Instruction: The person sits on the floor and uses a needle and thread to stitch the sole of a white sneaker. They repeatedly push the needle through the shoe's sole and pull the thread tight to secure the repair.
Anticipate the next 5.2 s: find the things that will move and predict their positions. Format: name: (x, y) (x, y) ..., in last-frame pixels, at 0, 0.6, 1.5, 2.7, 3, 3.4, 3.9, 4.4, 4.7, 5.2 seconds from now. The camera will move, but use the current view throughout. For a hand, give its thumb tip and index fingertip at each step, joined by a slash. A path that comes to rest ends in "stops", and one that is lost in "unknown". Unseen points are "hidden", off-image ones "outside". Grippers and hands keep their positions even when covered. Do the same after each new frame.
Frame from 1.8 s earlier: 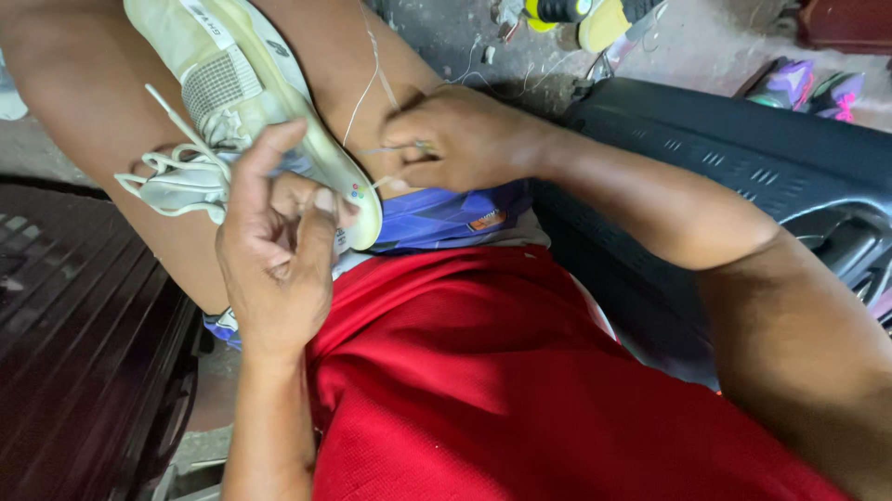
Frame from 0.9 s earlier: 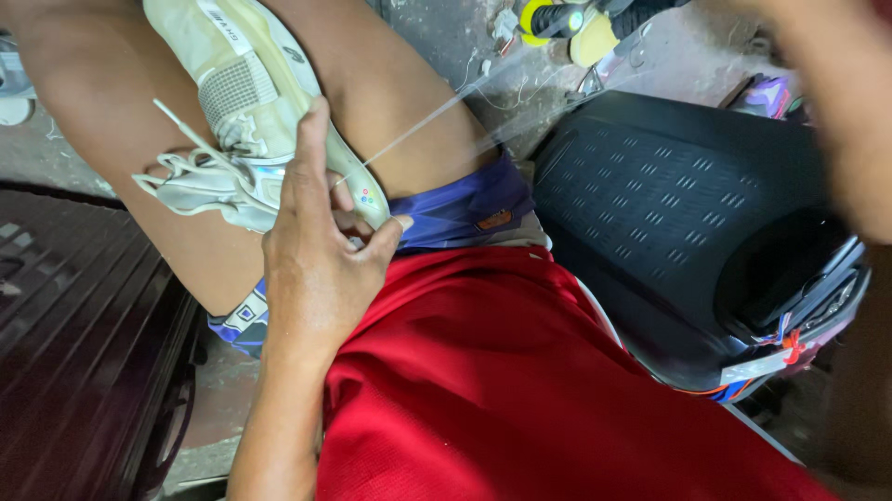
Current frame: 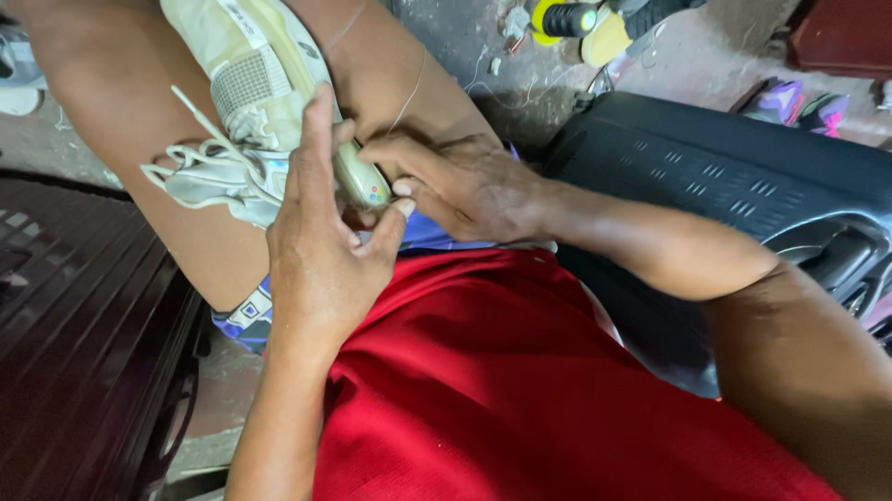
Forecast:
white sneaker: (272, 104) (278, 120) (279, 109) (287, 124) (283, 114) (288, 120) (289, 107) (291, 104) (267, 110) (256, 110)
stitching awl needle with brass handle: hidden (399, 186) (402, 175) (394, 184) hidden hidden hidden (403, 148) (405, 159) hidden
white sewing thread: (410, 97) (410, 97) (410, 97) (413, 89) (349, 162) (260, 263) (199, 229) (193, 225) (159, 231) (371, 64)
left hand: (394, 206)/(314, 100) (312, 219)/(296, 222) (303, 213)/(286, 198) (264, 188)/(229, 192) (240, 195)/(224, 190) (190, 281)/(189, 276) (315, 210)/(308, 189) (307, 206)/(282, 231) (294, 212)/(283, 213) (310, 210)/(299, 218)
right hand: (404, 186)/(371, 146) (360, 235)/(338, 164) (393, 224)/(354, 109) (390, 229)/(358, 117) (392, 227)/(365, 119) (392, 226)/(362, 119) (393, 221)/(360, 116) (393, 220)/(367, 120) (401, 171)/(407, 148) (320, 174)/(357, 178)

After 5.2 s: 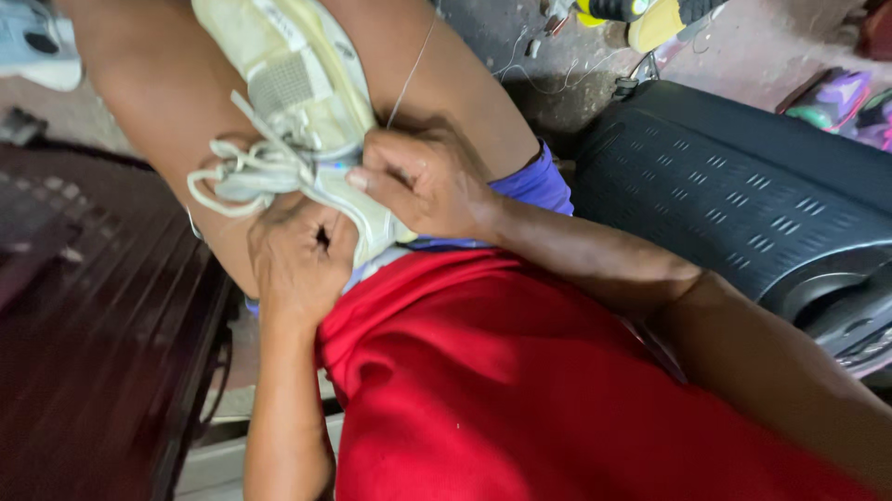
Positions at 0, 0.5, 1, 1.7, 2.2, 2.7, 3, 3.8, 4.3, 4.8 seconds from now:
white sneaker: (300, 118) (318, 153) (304, 220) (296, 232) (332, 156) (309, 190) (312, 171) (320, 154) (326, 153) (319, 150)
stitching awl needle with brass handle: hidden hidden hidden (423, 282) (436, 274) (411, 218) (429, 180) (406, 237) (404, 228) (408, 223)
white sewing thread: (411, 77) hidden hidden hidden hidden hidden hidden (389, 60) stops
left hand: (347, 214)/(336, 221) (355, 247)/(331, 222) (327, 223)/(313, 232) (373, 268)/(326, 270) (54, 421)/outside (336, 289)/(324, 253) (346, 258)/(331, 219) (352, 238)/(338, 217) (364, 237)/(348, 225) (378, 234)/(363, 231)
right hand: (357, 182)/(392, 185) (420, 130)/(403, 112) (448, 295)/(407, 280) (429, 187)/(330, 222) (424, 252)/(389, 153) (399, 276)/(382, 160) (449, 213)/(434, 184) (420, 243)/(400, 228) (423, 234)/(402, 221) (409, 224)/(405, 218)

